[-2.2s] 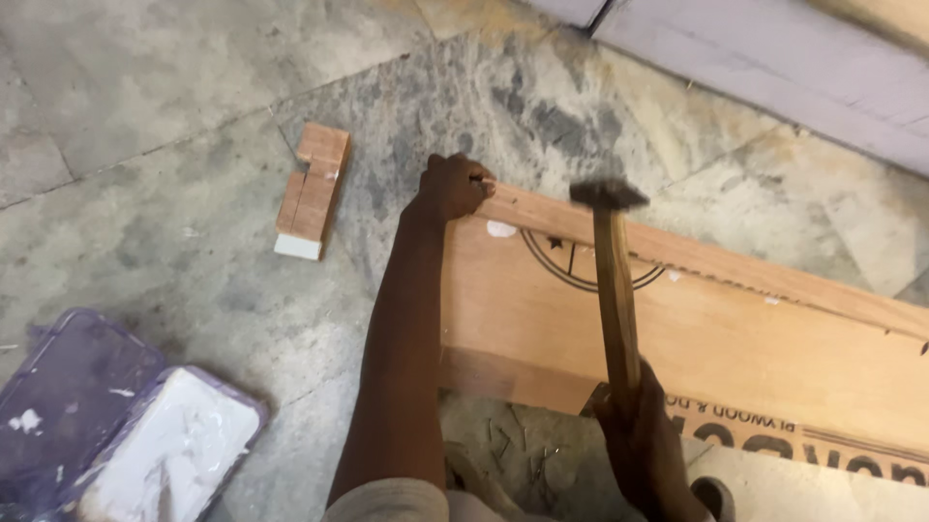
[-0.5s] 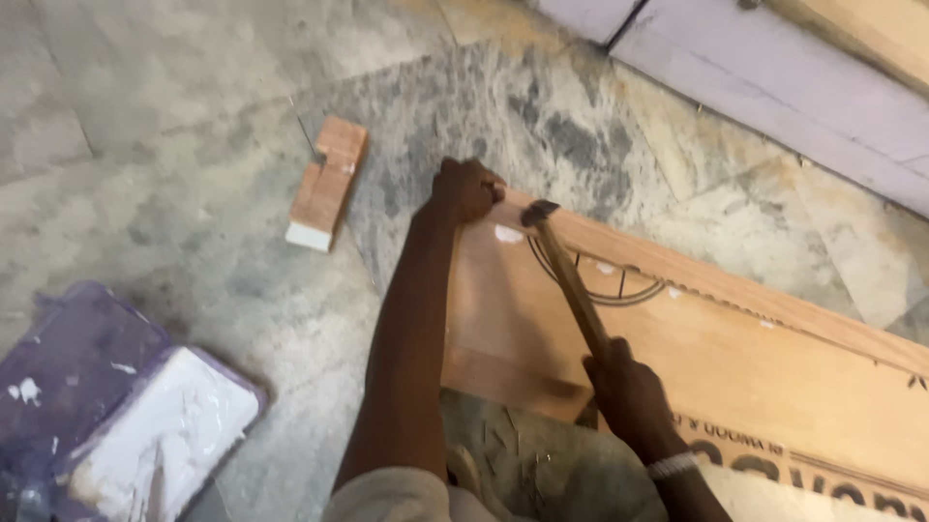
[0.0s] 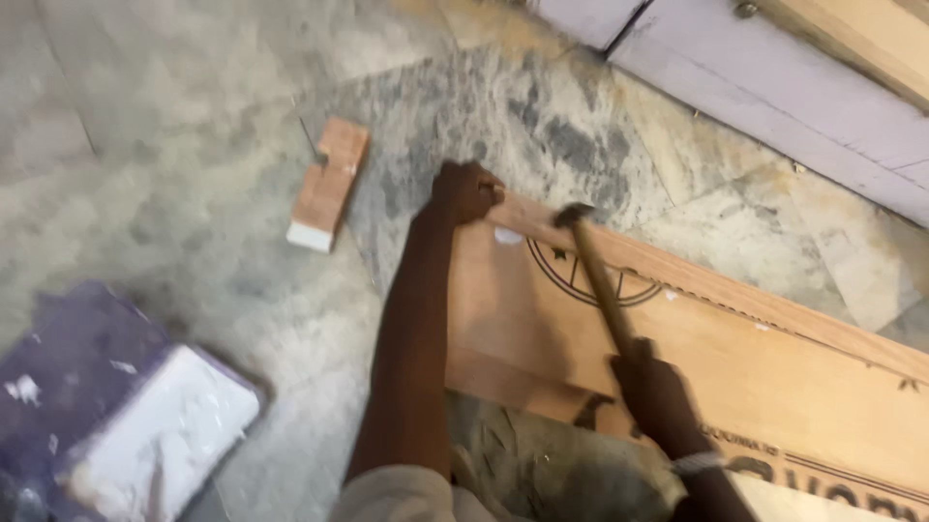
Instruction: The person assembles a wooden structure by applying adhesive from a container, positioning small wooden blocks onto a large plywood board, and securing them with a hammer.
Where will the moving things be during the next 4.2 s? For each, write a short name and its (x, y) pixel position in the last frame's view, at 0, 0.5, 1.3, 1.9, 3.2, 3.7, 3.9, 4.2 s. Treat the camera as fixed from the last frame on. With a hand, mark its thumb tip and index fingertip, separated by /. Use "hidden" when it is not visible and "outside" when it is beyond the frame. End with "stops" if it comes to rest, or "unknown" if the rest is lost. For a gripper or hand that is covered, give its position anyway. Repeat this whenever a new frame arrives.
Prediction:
wooden-handled hammer: (604, 294) (583, 300) (531, 468) (507, 461) (506, 469) (498, 453) (489, 441) (490, 424)
notched wooden block: (328, 184) (328, 184) (328, 184) (328, 184) (467, 214) (465, 214) (455, 203) (419, 194)
left hand: (499, 200)/(497, 191) (497, 204)/(493, 195) (547, 212)/(540, 206) (448, 182)/(430, 158) (451, 186)/(449, 204) (471, 193)/(454, 202) (470, 196)/(456, 205) (479, 211)/(455, 219)
right hand: (615, 364)/(621, 356) (597, 360)/(614, 360) (567, 508)/(577, 498) (526, 506)/(535, 480) (523, 516)/(530, 474) (523, 513)/(532, 475) (521, 501)/(530, 467) (519, 482)/(529, 453)

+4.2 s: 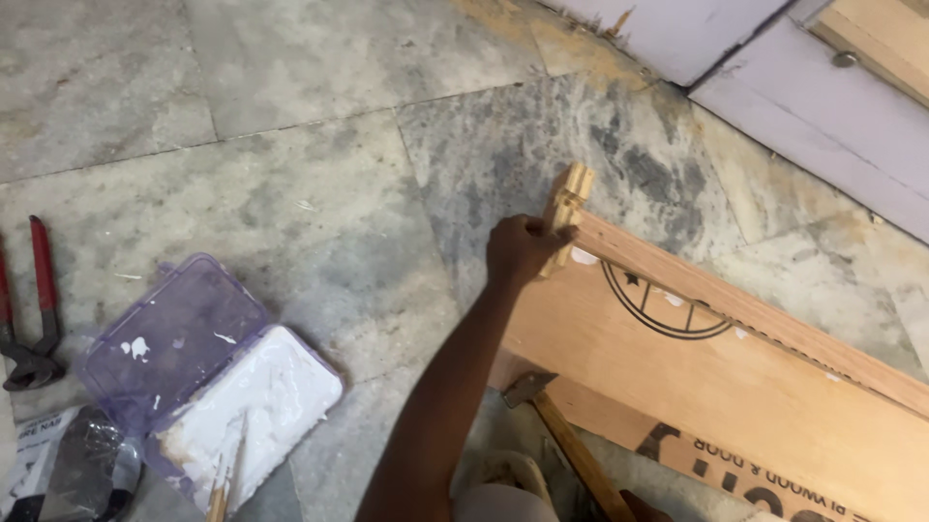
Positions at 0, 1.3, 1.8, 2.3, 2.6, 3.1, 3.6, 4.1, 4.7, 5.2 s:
wooden-handled hammer: (570, 442) (549, 435) (557, 486) stops
notched wooden block: (565, 215) (584, 216) (789, 468) (789, 468) (789, 468) (896, 465) outside outside hidden hidden
long printed plywood board with edge strips: (755, 406) (755, 406) (755, 406) (799, 445) (798, 432) outside outside outside outside (867, 483)
left hand: (576, 234)/(548, 239) (554, 224)/(521, 214) (608, 334)/(614, 301) (656, 447)/(676, 420) (499, 260)/(468, 216) (590, 302)/(597, 269) (636, 390)/(649, 360) (762, 469)/(750, 421) (660, 460)/(673, 433) (623, 452)/(639, 407)
right hand: (585, 507)/(594, 480) (581, 494)/(588, 471) (654, 501)/(663, 462) outside/(773, 484) (769, 506)/(758, 461) (765, 511)/(757, 467) (766, 514)/(761, 477) (792, 436)/(801, 407) outside/(843, 515) (764, 509)/(760, 468)

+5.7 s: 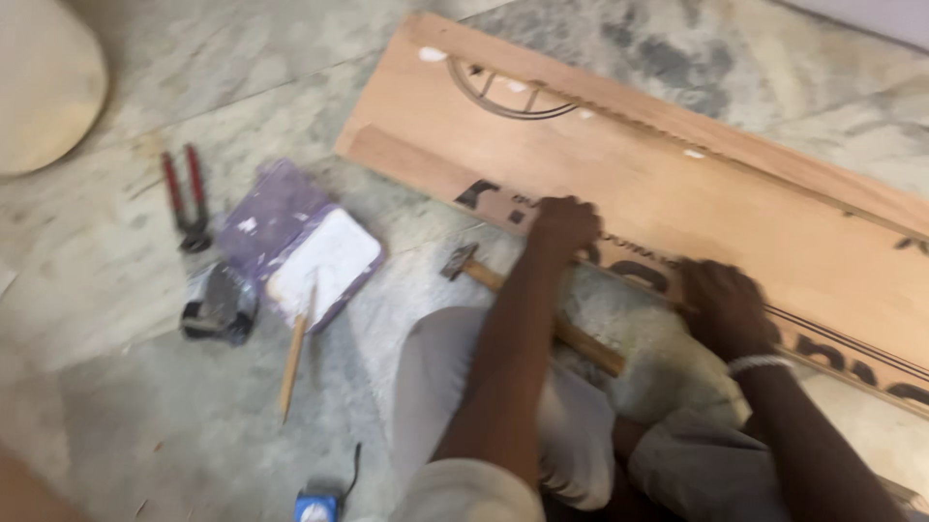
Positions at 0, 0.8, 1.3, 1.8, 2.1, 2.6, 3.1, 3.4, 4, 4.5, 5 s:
wooden-handled hammer: (505, 290) (505, 290) (505, 290) (509, 307) (547, 316) (710, 303) (702, 282) (655, 279) (625, 274) (634, 274) (644, 278)
long printed plywood board with edge strips: (711, 225) (729, 210) (785, 225) stops
small metal nail: hidden hidden hidden hidden (628, 186) (593, 172) (593, 188) (597, 192) (595, 197) (590, 189) hidden
left hand: (575, 244)/(572, 223) (612, 213)/(611, 208) (607, 264)/(612, 260) (621, 280)/(623, 267) (639, 203)/(641, 192) (612, 165)/(615, 158) (595, 192)/(600, 186) (588, 193)/(595, 172) (583, 201)/(587, 177) (582, 197)/(584, 169) (538, 199)/(547, 164)
right hand: (677, 305)/(685, 260) (719, 303)/(730, 257) (588, 374)/(593, 346) (573, 375)/(582, 358) (581, 368)/(593, 360) (686, 397)/(675, 379) (668, 380)/(672, 360) (651, 342)/(664, 328) (622, 337)/(649, 289) (626, 342)/(656, 297) (630, 341)/(664, 304)

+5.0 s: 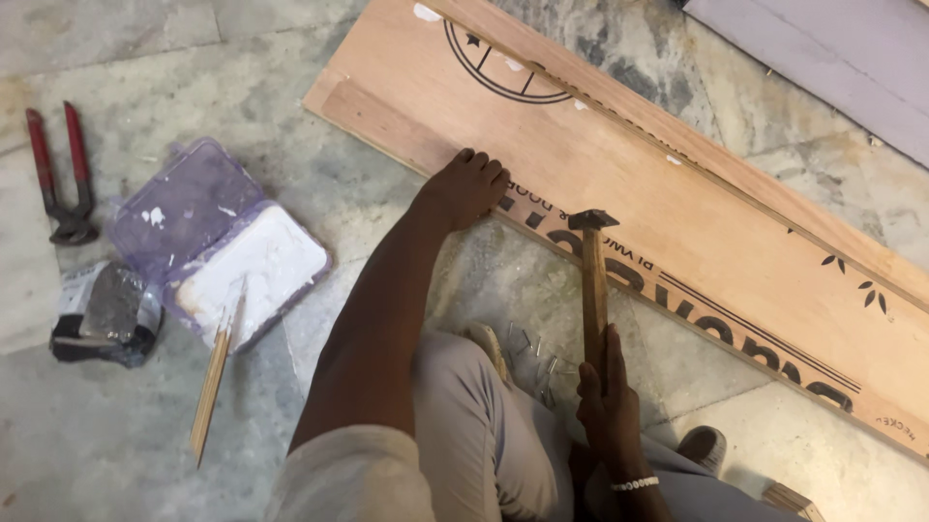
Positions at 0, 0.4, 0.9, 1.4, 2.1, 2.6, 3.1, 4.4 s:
wooden-handled hammer: (594, 300) (582, 291) (588, 300) (586, 302) (588, 298) (667, 258) (667, 237) (888, 369)
left hand: (488, 212)/(498, 175) (497, 217)/(508, 170) (501, 221)/(507, 176) (504, 223)/(513, 175) (509, 228)/(519, 182) (512, 227)/(521, 179) (503, 221)/(512, 180) (497, 218)/(518, 166)
right hand: (584, 367)/(614, 328) (578, 367)/(607, 326) (580, 372)/(613, 334) (577, 377)/(610, 337) (577, 372)/(610, 332) (623, 369)/(661, 332) (644, 346)/(694, 297) (790, 346)/(799, 332)

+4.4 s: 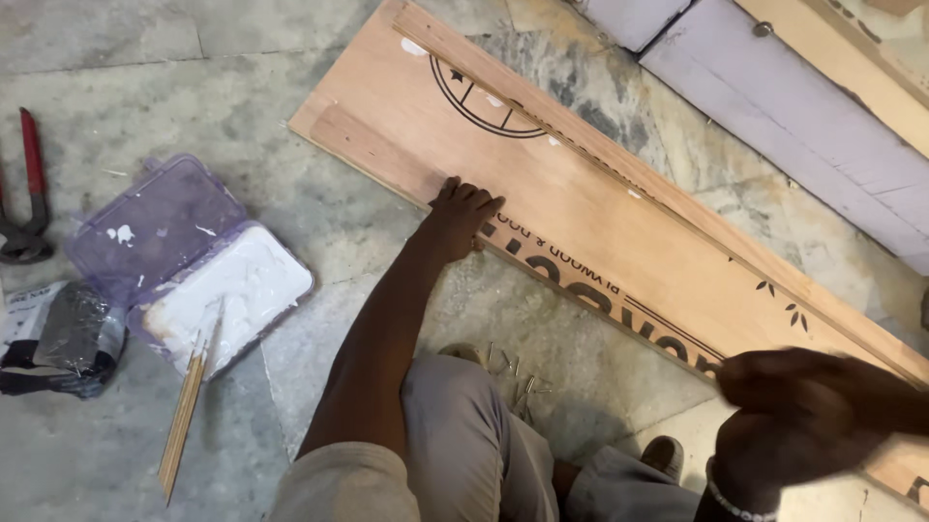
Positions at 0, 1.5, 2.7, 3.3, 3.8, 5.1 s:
wooden-handled hammer: (849, 389) (806, 370) (758, 358) (835, 489) (741, 439) (629, 341)
long printed plywood board with edge strips: (653, 268) (712, 290) (624, 244) stops
small metal nail: hidden hidden hidden hidden (596, 370) (571, 262)
left hand: (479, 248)/(500, 199) (562, 309)/(591, 274) (526, 343)/(532, 330) (508, 399)/(510, 394) (593, 384)/(590, 373) (570, 269)/(576, 254)
right hand: (762, 369)/(767, 357) (719, 387)/(728, 383) (707, 378)/(697, 361) (771, 488)/(759, 480) (695, 465)/(686, 454) (603, 413)/(642, 379)

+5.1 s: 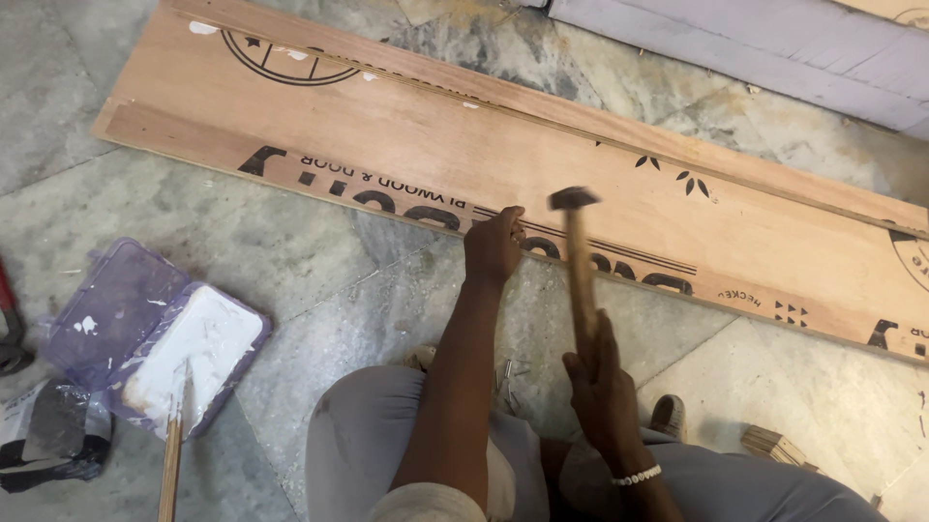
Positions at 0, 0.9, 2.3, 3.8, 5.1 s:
wooden-handled hammer: (581, 283) (586, 297) (560, 289) (584, 293) (719, 223)
left hand: (522, 229)/(523, 213) (503, 239)/(502, 201) (491, 249)/(502, 187) (499, 248)/(508, 188) (492, 248)/(500, 183)
right hand: (570, 359)/(604, 316) (573, 358)/(603, 312) (559, 361)/(585, 311) (580, 344)/(599, 345) (637, 329)/(652, 329)

